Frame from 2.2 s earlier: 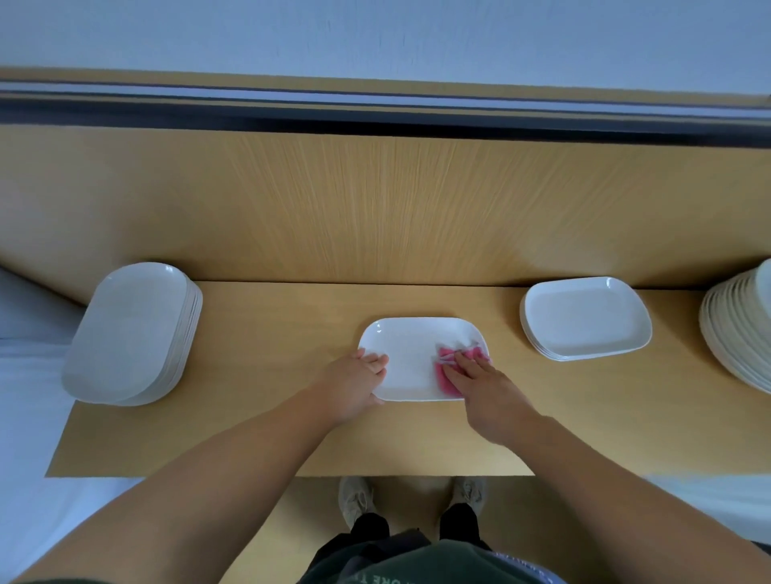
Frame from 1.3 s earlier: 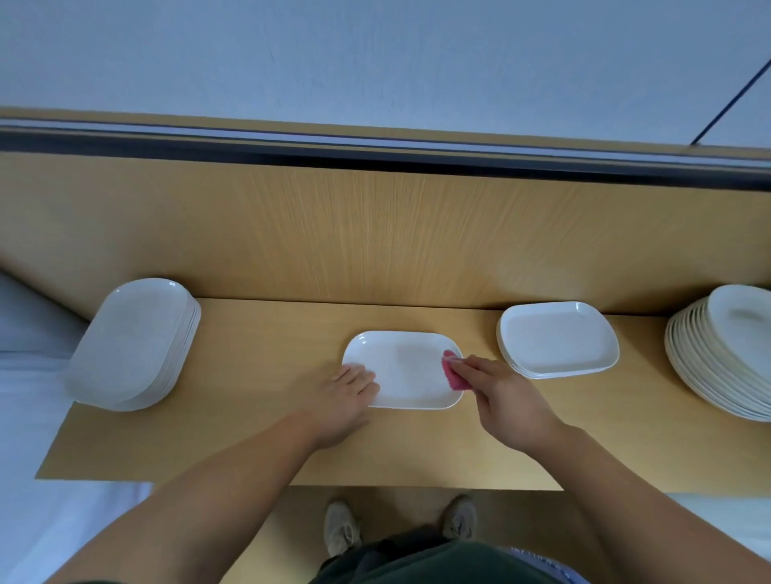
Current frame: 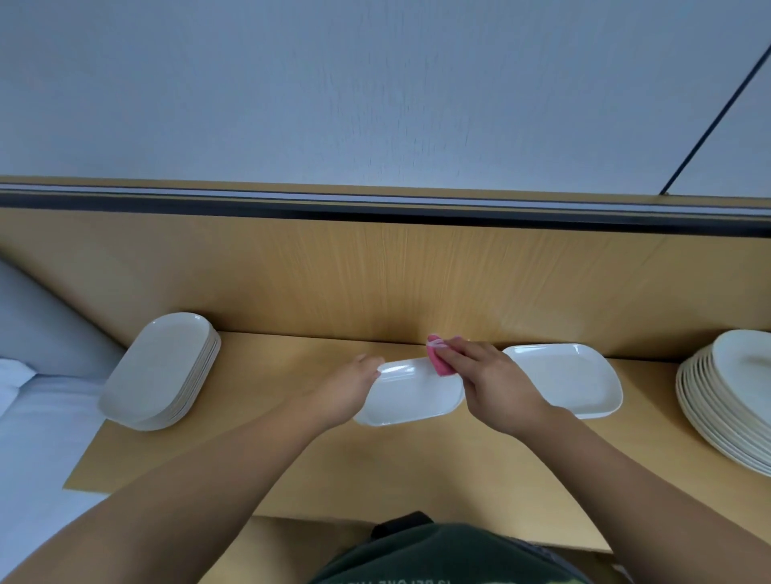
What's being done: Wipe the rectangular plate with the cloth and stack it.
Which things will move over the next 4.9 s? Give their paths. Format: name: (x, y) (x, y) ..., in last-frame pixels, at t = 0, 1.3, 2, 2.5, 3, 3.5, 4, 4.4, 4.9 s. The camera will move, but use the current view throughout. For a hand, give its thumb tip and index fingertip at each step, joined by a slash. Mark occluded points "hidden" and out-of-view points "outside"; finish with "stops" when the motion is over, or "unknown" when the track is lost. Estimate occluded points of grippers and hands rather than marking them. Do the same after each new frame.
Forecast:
pink cloth: (440, 356) (447, 381) (445, 392) (414, 411) (409, 418) (425, 393) (396, 408) (406, 385) (434, 379)
white rectangular plate: (408, 391) (409, 415) (410, 425) (409, 405) (420, 413) stops
left hand: (376, 369)/(381, 368) (367, 395)/(366, 380) (372, 443)/(373, 379) (375, 427)/(365, 369) (375, 437)/(377, 377) (379, 436)/(377, 375) stops
right hand: (465, 373)/(433, 347) (454, 402)/(453, 365) (454, 409)/(446, 376) (409, 439)/(402, 410) (430, 436)/(402, 408) (442, 417)/(420, 384) (396, 431)/(373, 403) (416, 397)/(395, 379) (443, 396)/(430, 367)

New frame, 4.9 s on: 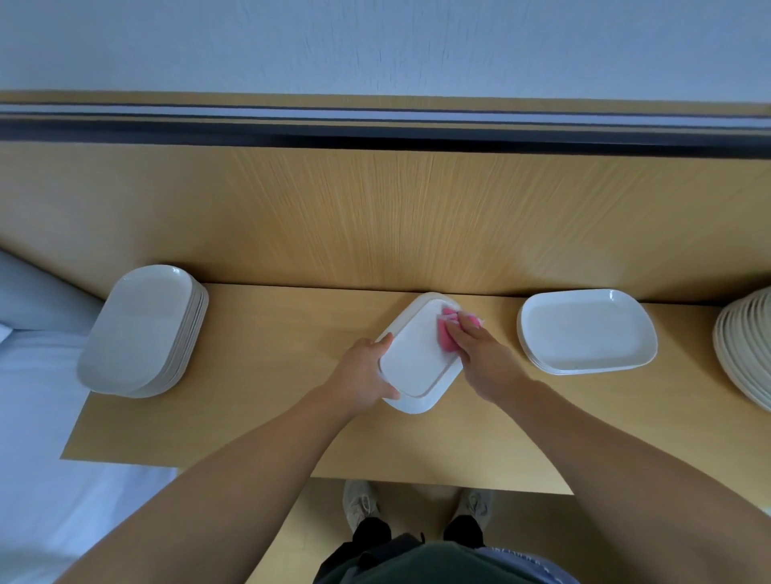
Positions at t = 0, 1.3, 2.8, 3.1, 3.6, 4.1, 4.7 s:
pink cloth: (451, 330) (348, 330) (286, 331) (422, 315) (628, 337) (686, 335) (678, 335)
white rectangular plate: (422, 353) (240, 308) (157, 326) (144, 322) stops
left hand: (398, 394)/(386, 329) (214, 395)/(225, 381) (184, 365)/(181, 335) (317, 329)/(319, 301) (489, 319)/(481, 308) (526, 320)/(521, 307) (519, 315)/(520, 306)
right hand: (460, 348)/(446, 317) (373, 339)/(333, 318) (311, 346)/(274, 321) (437, 332)/(413, 301) (640, 354)/(623, 322) (696, 352)/(682, 317) (689, 350)/(672, 316)

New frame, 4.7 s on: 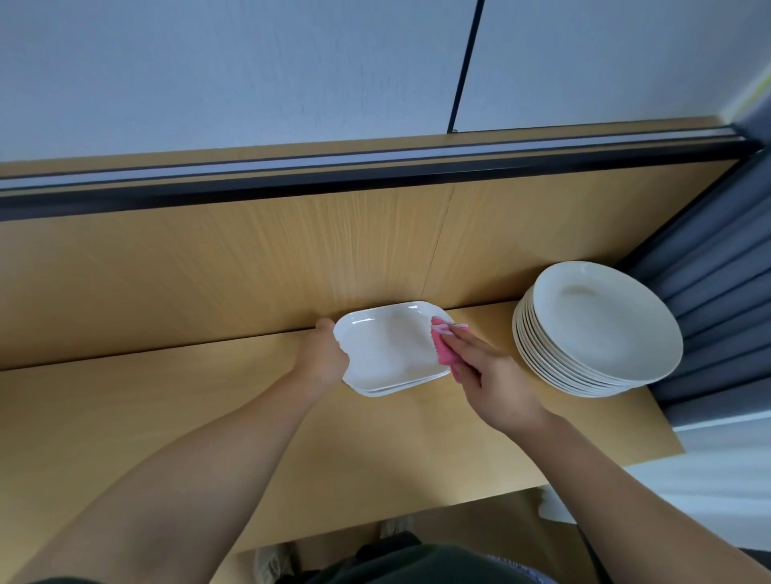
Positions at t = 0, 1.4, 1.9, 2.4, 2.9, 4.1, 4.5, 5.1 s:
pink cloth: (446, 342) (255, 397) (270, 395) (235, 406) (194, 429) (243, 413) (273, 424) (254, 451)
white rectangular plate: (394, 346) (233, 436) (234, 433) (230, 436) (227, 434) (235, 434) stops
left hand: (333, 345)/(335, 336) (163, 429)/(171, 419) (176, 493)/(165, 408) (176, 488)/(166, 406) (175, 485)/(166, 409) (182, 493)/(202, 439) (175, 503)/(163, 495) (176, 516)/(185, 481)
right hand: (456, 355)/(438, 326) (264, 409)/(242, 381) (267, 432)/(255, 389) (223, 442)/(216, 396) (184, 480)/(161, 441) (279, 445)/(240, 430) (280, 455)/(267, 416) (276, 458)/(243, 444)

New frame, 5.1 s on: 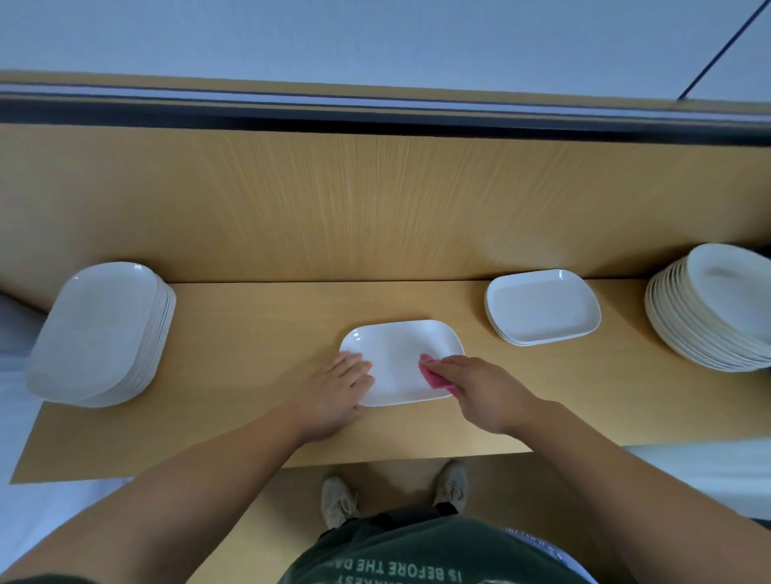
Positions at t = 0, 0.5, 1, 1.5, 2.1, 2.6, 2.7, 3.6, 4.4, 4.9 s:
pink cloth: (434, 373) (457, 344) (460, 289) (440, 295) (397, 304) (437, 305) (436, 305) (446, 322) (429, 346) (417, 373)
white rectangular plate: (401, 362) (404, 347) (424, 339) (413, 337) (409, 342) (412, 344) (413, 346) (410, 349) (409, 337) (406, 339)
left hand: (347, 423)/(352, 395) (348, 389)/(372, 385) (388, 319)/(391, 312) (377, 331)/(373, 292) (379, 338)/(372, 307) (376, 340)/(374, 308) (380, 344)/(379, 311) (387, 382)/(374, 326) (399, 375)/(379, 320) (390, 371)/(379, 335)
right hand: (455, 381)/(422, 366) (476, 353)/(446, 334) (488, 303)/(455, 276) (468, 311)/(434, 285) (413, 329)/(386, 301) (448, 317)/(433, 296) (446, 314)/(431, 297) (460, 336)/(442, 311) (431, 363)/(421, 333) (424, 389)/(407, 359)

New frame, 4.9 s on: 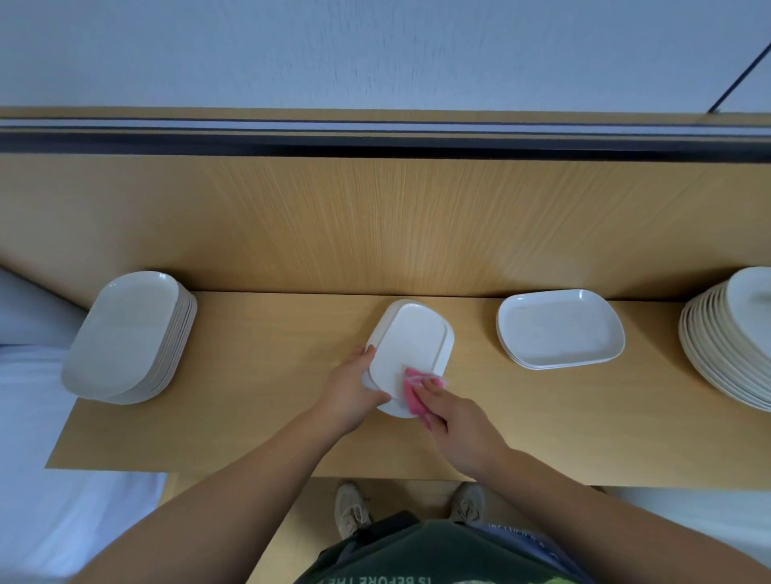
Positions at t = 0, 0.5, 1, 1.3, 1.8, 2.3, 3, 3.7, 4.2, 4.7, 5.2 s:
pink cloth: (418, 393) (430, 360) (419, 359) (402, 373) (427, 324) (449, 322) (354, 327) (248, 328) (238, 324) (361, 305) (599, 343)
white rectangular plate: (408, 358) (419, 367) (418, 365) (420, 364) (416, 362) (406, 351) (226, 309) (149, 325) (164, 327) (135, 334) (135, 334)
left hand: (389, 389)/(382, 351) (393, 400)/(385, 346) (391, 396)/(381, 343) (396, 397)/(382, 343) (394, 396)/(386, 354) (406, 386)/(396, 355) (213, 401)/(221, 380) (102, 399)/(122, 376) (134, 376)/(147, 366) (275, 323)/(282, 317) (482, 323)/(472, 324)
right hand: (424, 410)/(409, 378) (449, 379)/(422, 353) (444, 403)/(412, 368) (429, 402)/(391, 379) (443, 332)/(415, 315) (468, 333)/(440, 310) (384, 334)/(347, 314) (275, 337)/(233, 320) (266, 333)/(226, 316) (380, 315)/(351, 292) (611, 359)/(596, 329)

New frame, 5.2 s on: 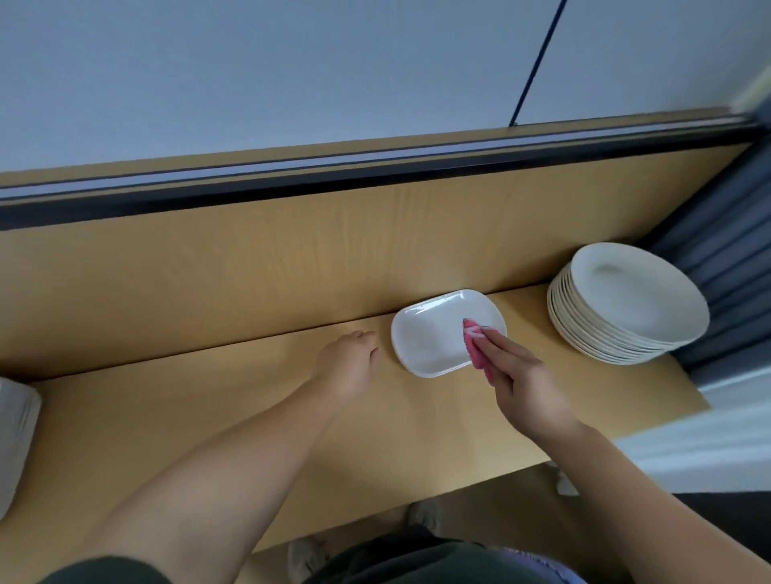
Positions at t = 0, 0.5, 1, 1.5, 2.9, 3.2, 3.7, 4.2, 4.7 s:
pink cloth: (476, 344) (492, 334) (493, 330) (446, 320) (299, 381) (276, 392) (269, 419) (284, 431) (346, 405)
white rectangular plate: (447, 332) (447, 337) (444, 335) (393, 351) (321, 406) stops
left hand: (377, 345)/(370, 348) (403, 334)/(401, 320) (398, 337)/(396, 328) (330, 347)/(341, 339) (265, 456)/(238, 391) (262, 456)/(239, 389) (259, 452)/(240, 388) (263, 447)/(256, 399) (261, 449)/(262, 410)
right hand: (488, 357)/(471, 332) (509, 345)/(485, 321) (509, 339)/(485, 317) (464, 328)/(439, 309) (298, 419)/(276, 377) (263, 440)/(248, 395) (277, 464)/(241, 436) (291, 456)/(258, 444) (374, 406)/(338, 424)

